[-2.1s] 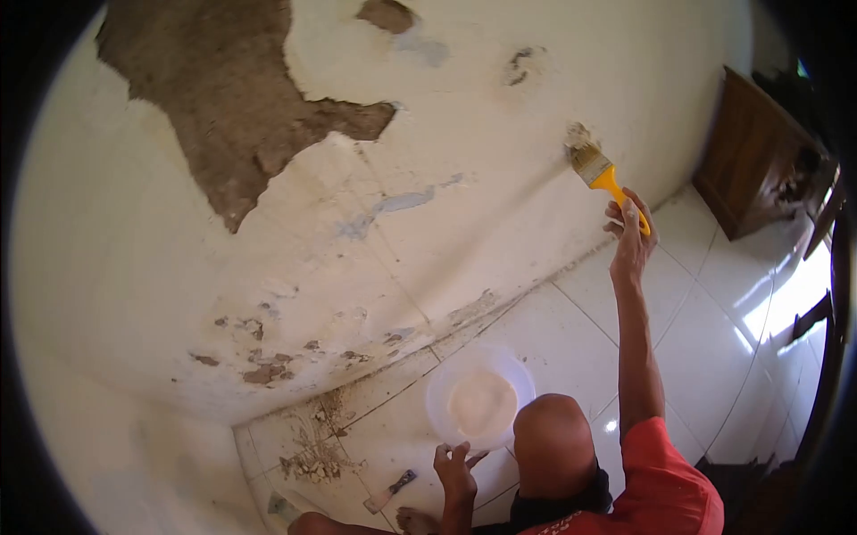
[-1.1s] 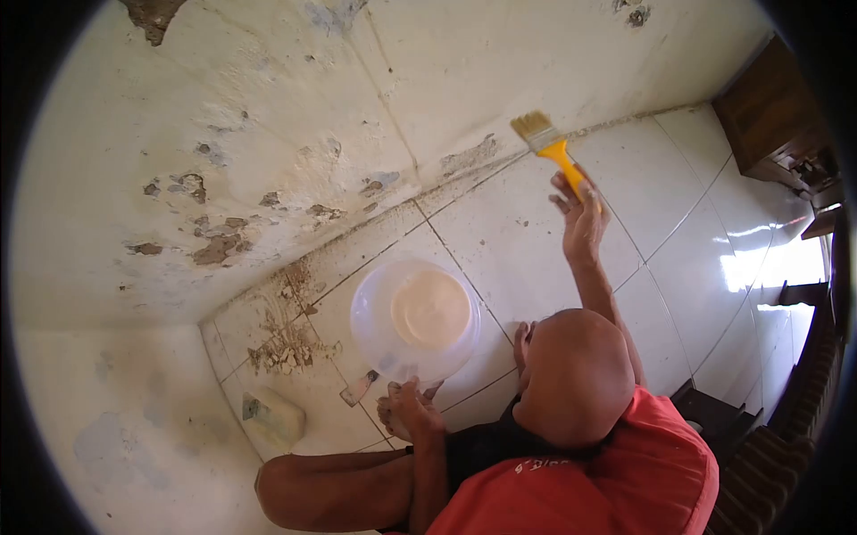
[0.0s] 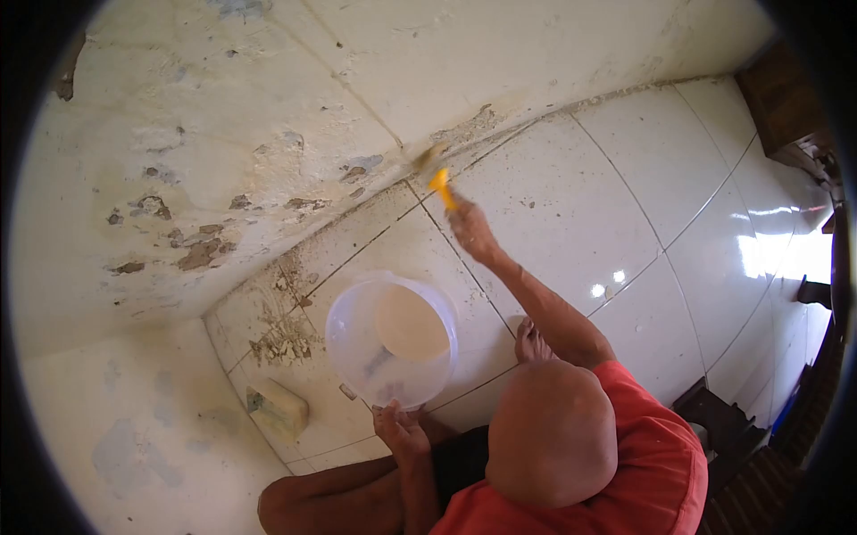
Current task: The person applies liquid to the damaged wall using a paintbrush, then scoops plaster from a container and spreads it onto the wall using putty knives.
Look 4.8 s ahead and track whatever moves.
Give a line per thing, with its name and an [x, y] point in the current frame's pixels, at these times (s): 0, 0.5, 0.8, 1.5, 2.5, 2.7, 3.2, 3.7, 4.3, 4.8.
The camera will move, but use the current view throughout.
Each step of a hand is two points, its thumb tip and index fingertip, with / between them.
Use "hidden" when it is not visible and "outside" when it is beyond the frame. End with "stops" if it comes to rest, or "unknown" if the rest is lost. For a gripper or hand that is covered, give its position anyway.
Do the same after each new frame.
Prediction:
yellow-handled paintbrush: [439, 181] [489, 147] [381, 217] [393, 174] [582, 265] hidden hidden hidden hidden hidden
translucent plastic bucket: [391, 340] [394, 343] [397, 346] [387, 354] [552, 273] [577, 268] [572, 282] stops
cream rectangular plaster tub: [277, 407] [277, 407] [277, 407] [277, 407] [277, 407] [277, 407] [276, 406] [275, 406] [271, 404] [258, 403]
left hand: [389, 402]/[382, 386] [393, 406]/[380, 387] [396, 408]/[381, 391] [388, 412]/[377, 396] [546, 295]/[528, 289] [593, 288]/[579, 272] [271, 334]/[273, 332] [276, 430]/[281, 426] [283, 422]/[283, 418] [278, 426]/[269, 428]
right hand: [455, 207]/[457, 180] [495, 183]/[503, 157] [416, 235]/[399, 207] [427, 205]/[420, 184] [647, 231]/[642, 206] [677, 226]/[673, 204] [612, 232]/[607, 201] [306, 304]/[303, 288] [309, 362]/[307, 353] [339, 382]/[336, 376]

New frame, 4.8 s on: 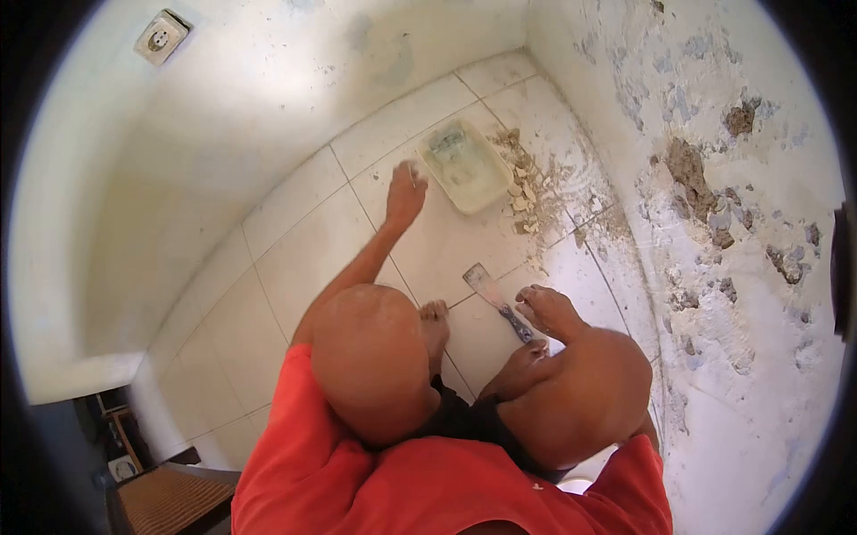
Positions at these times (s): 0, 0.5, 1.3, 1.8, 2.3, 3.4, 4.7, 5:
black-handled putty knife: [497, 301] [494, 296] [536, 224] [535, 217] [539, 219] [491, 236] [603, 242] [665, 241]
wide plaster-covered scraper: [453, 144] [453, 144] [438, 148] [452, 199] [436, 200] [454, 209] [440, 205] [442, 206]
cream rectangular plaster tub: [466, 166] [466, 166] [457, 171] [467, 214] [472, 222] stops
left hand: [422, 179]/[414, 161] [449, 143]/[447, 130] [434, 154]/[434, 142] [453, 218]/[454, 205] [425, 201]/[419, 192] [445, 225]/[435, 214] [420, 214]/[424, 200] [425, 215]/[425, 203]
right hand: [519, 310]/[520, 300] [507, 322]/[515, 307] [508, 240]/[522, 249] [503, 230]/[516, 236] [529, 238]/[536, 237] [493, 255]/[504, 239] [591, 268]/[608, 257] [657, 264]/[668, 252]

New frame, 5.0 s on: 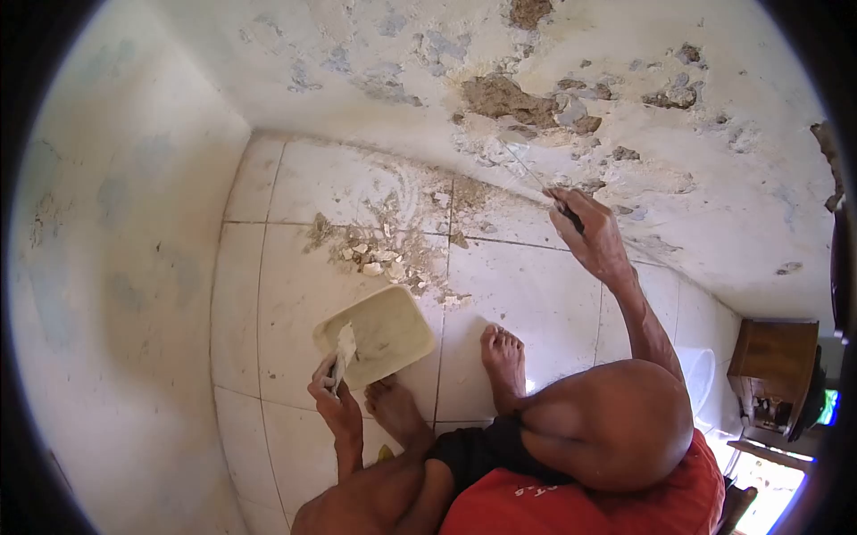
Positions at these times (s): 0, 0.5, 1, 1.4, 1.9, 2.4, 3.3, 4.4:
black-handled putty knife: [541, 186] [544, 139] [569, 156] [546, 186] [510, 158] [513, 162] [512, 215] [415, 331]
wide plaster-covered scraper: [341, 356] [341, 353] [336, 353] [337, 351] [335, 350] [336, 349] [330, 352] [357, 364]
left hand: [340, 379]/[330, 374] [338, 373]/[331, 380] [335, 374]/[327, 380] [334, 372]/[327, 379] [333, 371]/[327, 379] [333, 372]/[326, 379] [325, 376]/[316, 376] [340, 363]/[341, 339]
right hand: [556, 216]/[554, 193] [557, 164]/[561, 163] [585, 177]/[587, 184] [549, 204]/[539, 215] [508, 165]/[497, 176] [511, 180]/[500, 194] [509, 232]/[503, 243] [435, 330]/[411, 310]

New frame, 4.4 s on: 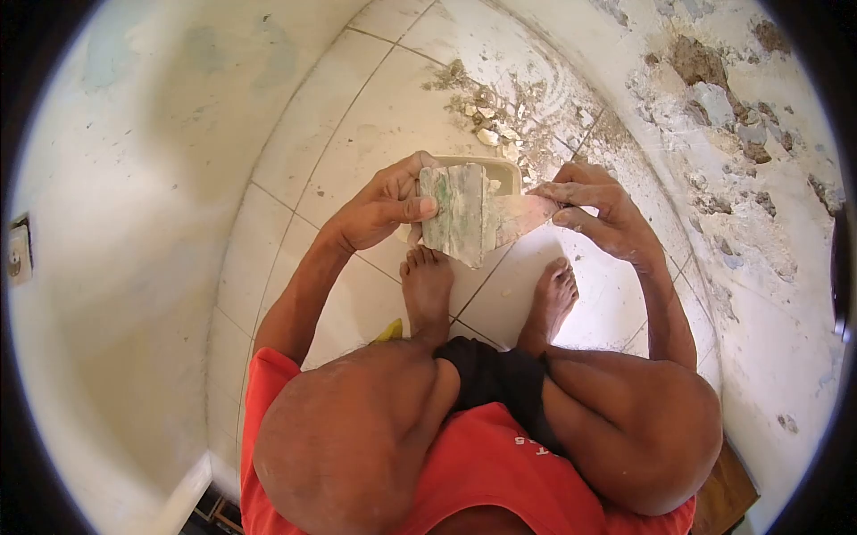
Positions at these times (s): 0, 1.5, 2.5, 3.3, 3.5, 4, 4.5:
black-handled putty knife: [530, 213] [689, 120] [715, 165] [739, 121] [738, 97] [781, 124] [724, 58]
wide plaster-covered scraper: [451, 211] [428, 204] [424, 208] [441, 195] [445, 197] [438, 203] [435, 206]
left hand: [437, 199]/[445, 177] [417, 203]/[411, 185] [409, 208]/[401, 191] [422, 202]/[413, 183] [422, 203]/[414, 181] [416, 207]/[409, 186] [412, 210]/[405, 189]
right hand: [553, 224]/[540, 189] [693, 142]/[689, 130] [718, 190]/[708, 194] [772, 177]/[758, 135] [777, 146]/[749, 99] [811, 184]/[785, 118] [776, 116]/[736, 59]

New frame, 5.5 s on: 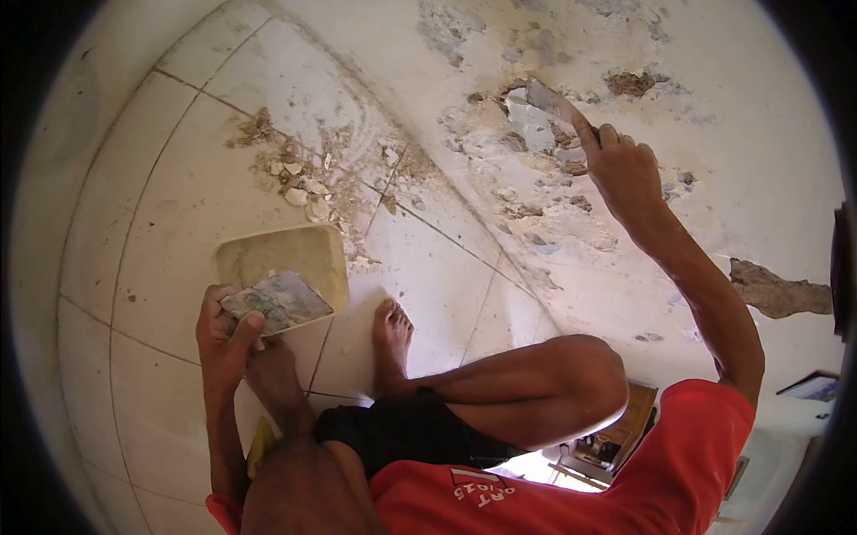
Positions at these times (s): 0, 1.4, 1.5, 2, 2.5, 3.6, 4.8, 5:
black-handled putty knife: [565, 111] [473, 131] [466, 130] [473, 160] [465, 177] [461, 210] [389, 273] [386, 279]
wide plaster-covered scraper: [277, 304] [287, 305] [288, 303] [282, 307] [293, 302] [307, 252] [270, 241] [291, 253]
left hand: [256, 313]/[241, 289] [271, 317]/[249, 297] [272, 316]/[250, 296] [274, 316]/[252, 296] [283, 313]/[261, 296] [289, 278]/[266, 251] [266, 268]/[237, 261] [279, 264]/[256, 266]
right hand: [606, 159]/[580, 117] [467, 132]/[449, 142] [455, 133]/[441, 141] [464, 172]/[447, 180] [460, 194]/[453, 199] [471, 235]/[464, 227] [415, 292]/[389, 281] [414, 284]/[389, 303]

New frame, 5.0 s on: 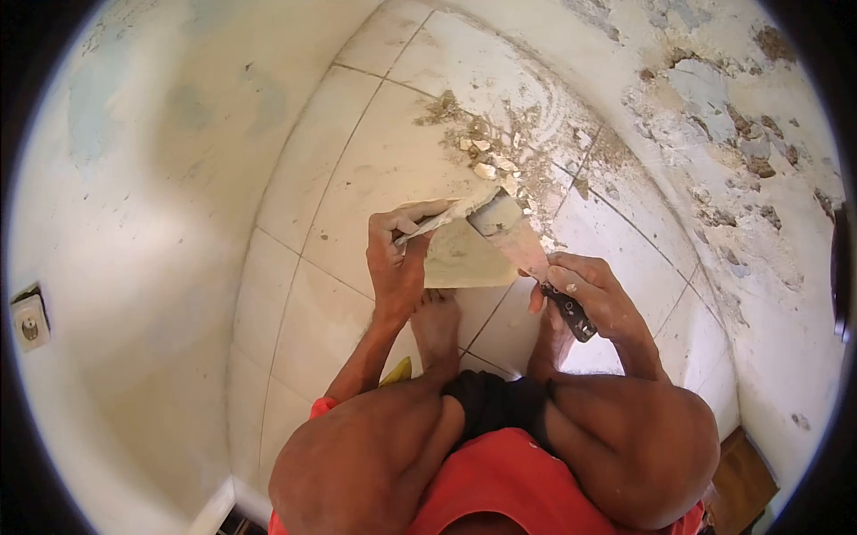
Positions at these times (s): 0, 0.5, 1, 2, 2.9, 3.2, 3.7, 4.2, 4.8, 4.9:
black-handled putty knife: [530, 257] [533, 269] [528, 244] [554, 248] [533, 257] [645, 213] [693, 164] [717, 157] [727, 188] [726, 211]
wide plaster-covered scraper: [445, 218] [445, 213] [449, 224] [422, 231] [435, 221] [433, 235] [451, 238] [459, 238] [453, 239] [449, 239]
left hand: [434, 226]/[409, 224] [406, 233]/[408, 233] [425, 218]/[446, 200] [392, 244]/[380, 246] [411, 243]/[408, 248] [415, 258]/[410, 261] [433, 264]/[431, 264] [441, 264]/[439, 262] [434, 263]/[431, 262] [430, 262]/[427, 262]
right hand: [553, 268]/[533, 282] [559, 277]/[538, 293] [547, 243]/[539, 248] [570, 251]/[561, 253] [552, 266]/[543, 267] [641, 240]/[642, 218] [693, 185]/[685, 179] [718, 172]/[701, 171] [728, 203]/[712, 206] [722, 224]/[708, 225]

